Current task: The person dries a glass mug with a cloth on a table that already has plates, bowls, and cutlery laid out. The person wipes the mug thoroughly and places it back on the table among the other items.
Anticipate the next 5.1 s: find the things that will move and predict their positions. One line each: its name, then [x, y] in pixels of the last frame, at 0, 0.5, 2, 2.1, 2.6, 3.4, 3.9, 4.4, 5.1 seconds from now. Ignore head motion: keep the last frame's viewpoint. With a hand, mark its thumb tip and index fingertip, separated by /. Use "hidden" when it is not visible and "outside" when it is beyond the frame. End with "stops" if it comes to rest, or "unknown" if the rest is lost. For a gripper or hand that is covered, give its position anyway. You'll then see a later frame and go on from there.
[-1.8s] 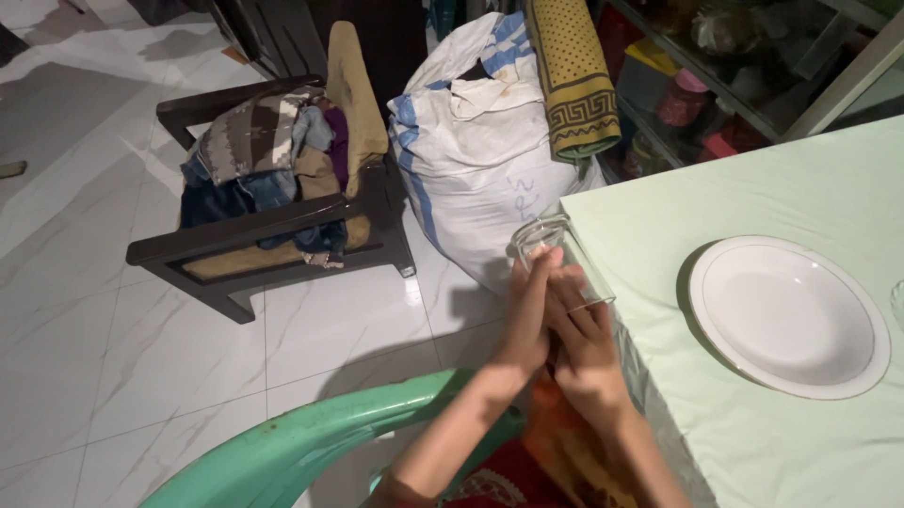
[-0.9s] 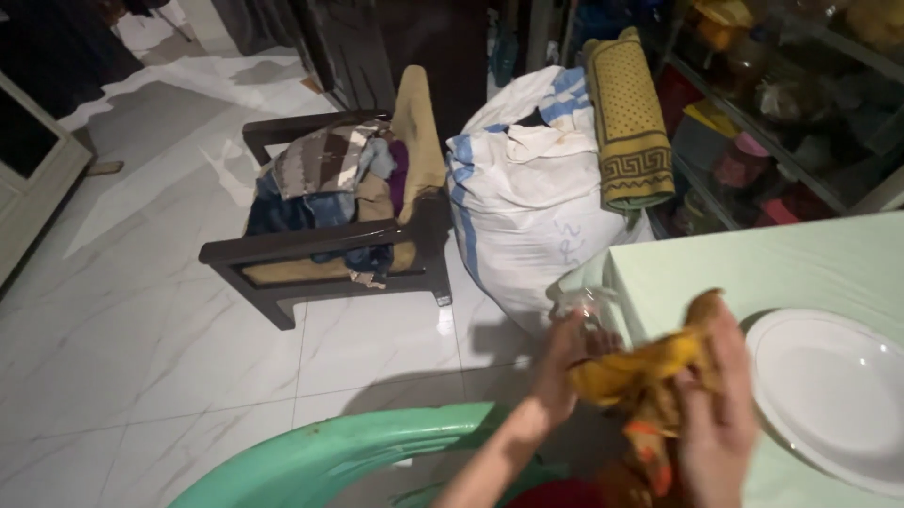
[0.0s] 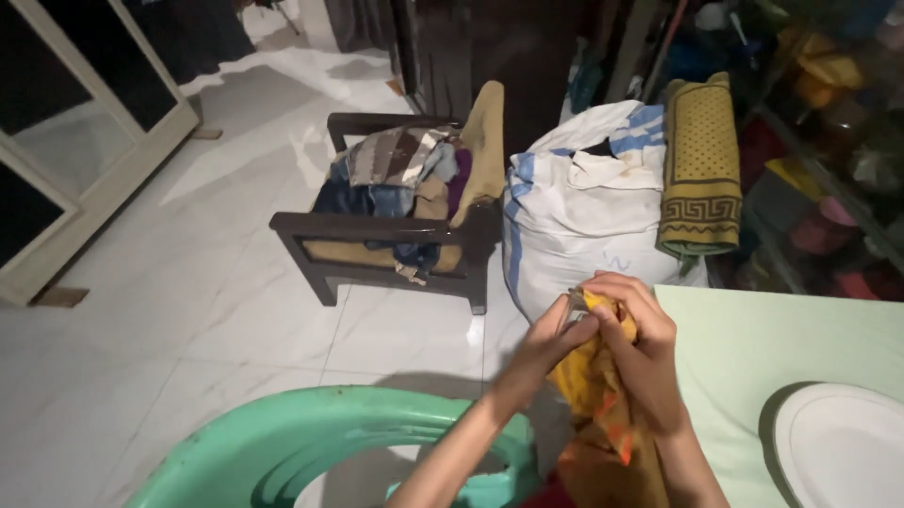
clear glass mug: [576, 322] [571, 371] [557, 385] [565, 380] [602, 346] [607, 369] [599, 375] [630, 368] [649, 368]
yellow-orange patterned cloth: [596, 395] [608, 425] [581, 428] [588, 419] [635, 377] [643, 421] [631, 426] [660, 432] [687, 432]
left hand: [598, 315]/[607, 285] [613, 368]/[605, 343] [590, 388]/[575, 365] [586, 378]/[580, 355] [631, 354]/[617, 307] [631, 413]/[614, 352] [629, 417]/[603, 372] [655, 405]/[632, 338] [683, 399]/[682, 352]
right hand: [600, 305]/[584, 293] [592, 343]/[578, 320] [592, 370]/[581, 348] [599, 366]/[588, 342] [644, 337]/[626, 323] [632, 388]/[633, 336] [648, 400]/[633, 354] [688, 386]/[669, 356] [717, 373]/[700, 357]

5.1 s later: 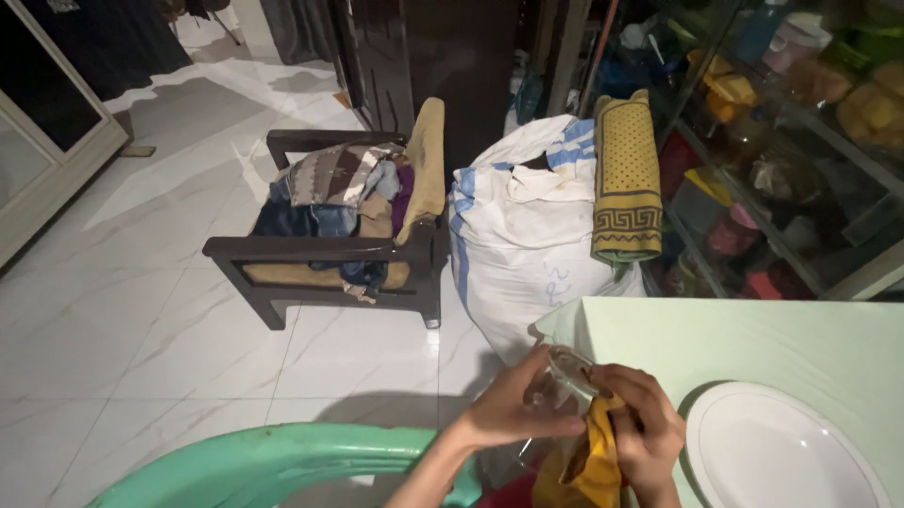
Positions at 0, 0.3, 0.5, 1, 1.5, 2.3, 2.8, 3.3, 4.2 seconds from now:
clear glass mug: [554, 398] [556, 407] [560, 409] [561, 423] [566, 392] [557, 403] [590, 410] [688, 457] outside
yellow-orange patterned cloth: [596, 454] [600, 451] [607, 452] [617, 446] [610, 420] [601, 437] [641, 456] outside outside
left hand: [582, 427]/[585, 379] [575, 428]/[588, 376] [571, 429]/[585, 384] [572, 429]/[595, 393] [568, 362]/[581, 363] [589, 399]/[576, 345] [622, 414]/[617, 365] [691, 494]/[701, 419] outside
right hand: [621, 394]/[604, 380] [617, 395]/[600, 385] [619, 406]/[599, 388] [596, 409]/[583, 369] [608, 364]/[591, 343] [598, 370]/[593, 357] [653, 381]/[642, 357] outside/[721, 475] outside

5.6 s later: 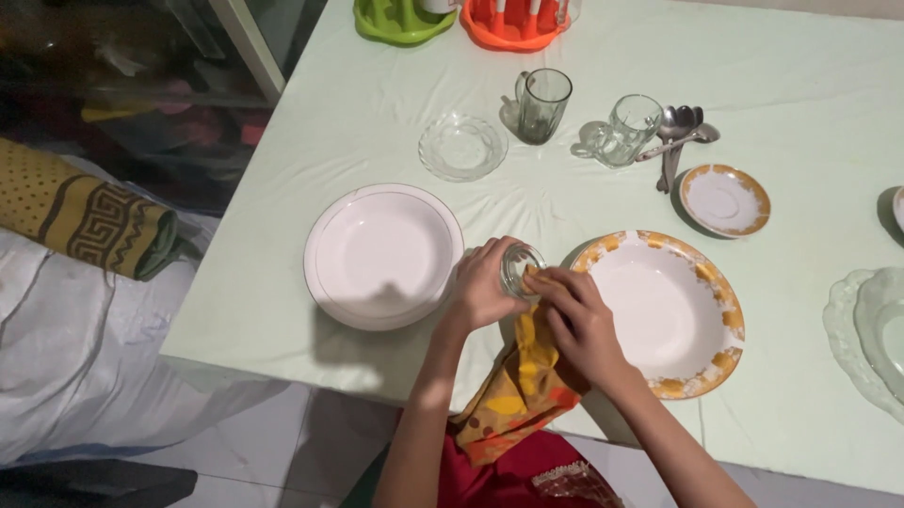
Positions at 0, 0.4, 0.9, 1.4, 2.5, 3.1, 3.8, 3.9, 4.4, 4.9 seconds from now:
clear glass mug: [518, 274] [520, 270] [536, 283] [534, 282] [530, 280] [522, 280] stops
right hand: [553, 303]/[527, 281] [543, 290]/[518, 268] [567, 292]/[552, 271] [555, 296]/[534, 274] [561, 279]/[536, 258] [549, 290]/[518, 269] [567, 316]/[531, 311] [576, 309]/[541, 303] [551, 284]/[526, 262] [543, 321]/[516, 309]

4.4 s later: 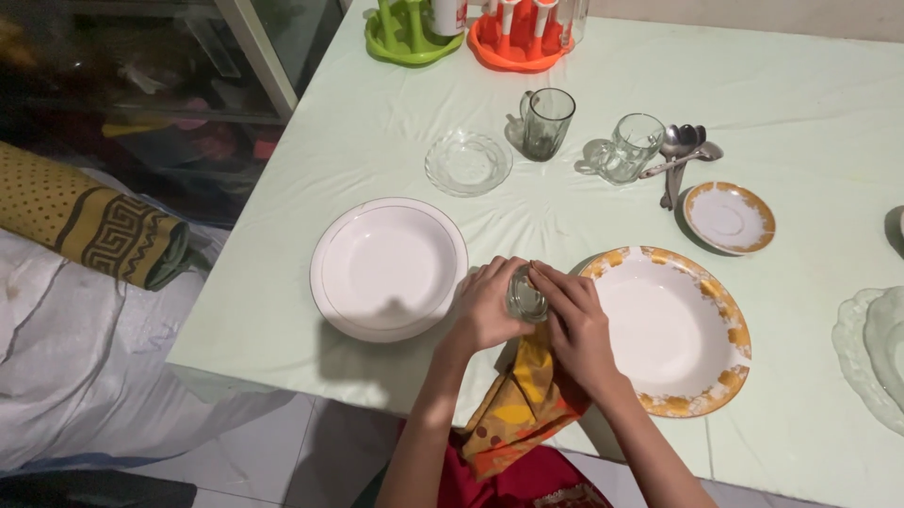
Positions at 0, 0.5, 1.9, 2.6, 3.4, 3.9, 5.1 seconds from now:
clear glass mug: [525, 295] [522, 296] [525, 275] [521, 276] [516, 312] [525, 344] [529, 352]
yellow-orange patterned cloth: [525, 395] [518, 404] [523, 345] [510, 340] [528, 412] [545, 423] [503, 442]
left hand: [538, 330]/[529, 275] [528, 336]/[526, 278] [522, 293]/[527, 258] [518, 291]/[518, 252] [542, 326]/[509, 289] [496, 300]/[516, 326] [510, 321]/[527, 334]
right hand: [554, 297]/[529, 274] [545, 334]/[518, 321] [526, 289]/[528, 256] [527, 275]/[521, 246] [551, 343]/[555, 320] [593, 397]/[626, 377] [506, 395]/[495, 372]

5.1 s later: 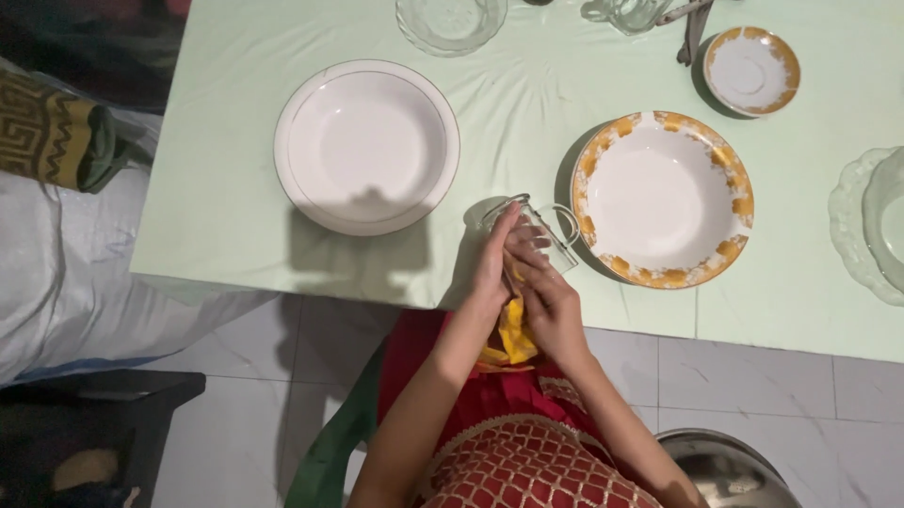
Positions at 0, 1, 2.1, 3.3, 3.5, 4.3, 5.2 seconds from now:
clear glass mug: [533, 237] [524, 235] [517, 242] [525, 239] [529, 239] [516, 249] [529, 281]
yellow-orange patterned cloth: [514, 327] [573, 357] [560, 343] [518, 292] [523, 295] [598, 320] [558, 336]
left hand: [515, 205]/[529, 218] [501, 200]/[523, 221] [491, 194]/[519, 217] [510, 209]/[529, 220] [507, 210]/[533, 225] [500, 213]/[520, 224] [566, 301]/[548, 254]
right hand: [515, 283]/[504, 261] [586, 323]/[579, 291] [587, 303]/[563, 292] [524, 259]/[510, 235] [535, 271]/[522, 246] [641, 294]/[622, 267] [581, 290]/[594, 253]

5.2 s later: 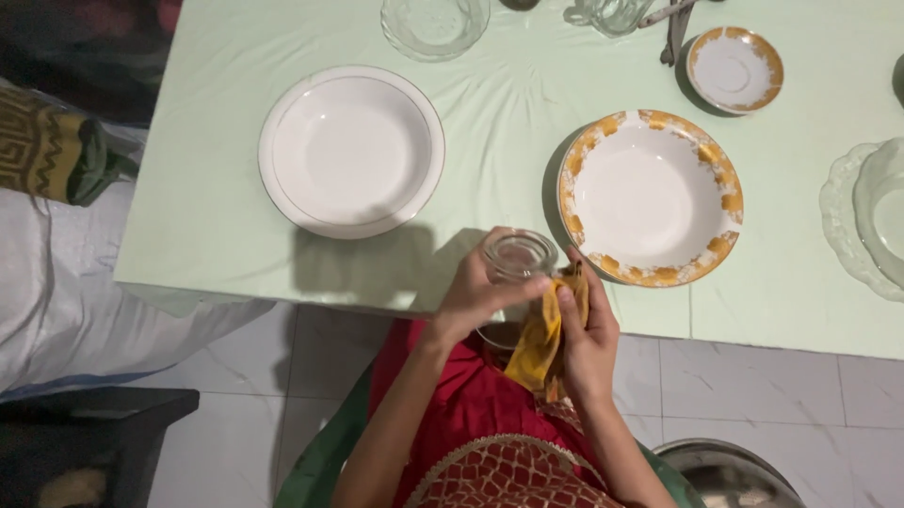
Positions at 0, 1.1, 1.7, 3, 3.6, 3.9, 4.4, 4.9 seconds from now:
clear glass mug: [514, 279] [522, 278] [490, 255] [468, 258] [495, 276] [506, 279] [463, 223] [491, 261]
yellow-orange patterned cloth: [545, 336] [542, 339] [513, 348] [551, 299] [474, 293] [504, 312] [585, 278] [511, 271]
left hand: [551, 298]/[533, 252] [553, 312]/[522, 225] [460, 241]/[484, 204] [418, 234]/[470, 237] [477, 249]/[487, 242] [481, 256]/[507, 245] [499, 259]/[458, 178] [524, 290]/[498, 230]
right hand: [567, 287]/[579, 250] [597, 273]/[597, 265] [553, 278]/[566, 256] [571, 307]/[581, 290] [471, 308]/[464, 259] [504, 307]/[494, 280] [606, 268]/[615, 223] [499, 299]/[504, 252]

